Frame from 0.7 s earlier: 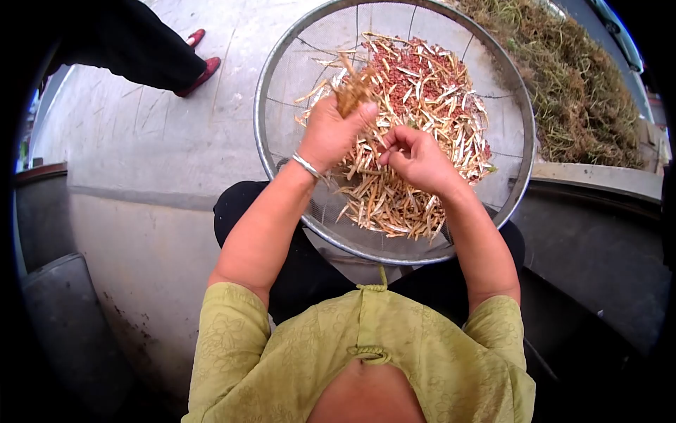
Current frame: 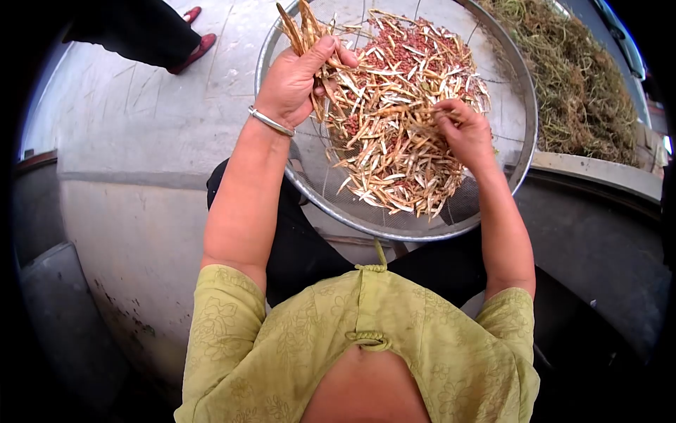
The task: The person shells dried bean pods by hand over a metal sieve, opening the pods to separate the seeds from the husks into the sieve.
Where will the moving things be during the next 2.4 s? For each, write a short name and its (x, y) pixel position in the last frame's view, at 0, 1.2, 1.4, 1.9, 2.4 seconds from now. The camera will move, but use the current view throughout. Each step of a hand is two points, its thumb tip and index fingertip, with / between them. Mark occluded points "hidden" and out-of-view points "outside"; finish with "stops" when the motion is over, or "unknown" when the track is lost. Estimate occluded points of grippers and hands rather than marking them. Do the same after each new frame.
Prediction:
bunch of dried bean pods: (313, 55) (347, 51) (375, 70) (385, 82) (403, 119)
single dried bean pod: (431, 111) (430, 100) (428, 101) (415, 100) (418, 101)
left hand: (327, 37)/(343, 55) (375, 59)/(374, 66) (405, 87)/(404, 86) (410, 100)/(408, 99) (408, 114)/(416, 96)
right hand: (436, 118)/(436, 110) (423, 110)/(424, 113) (419, 108)/(419, 113) (417, 107)/(413, 114) (428, 110)/(427, 96)

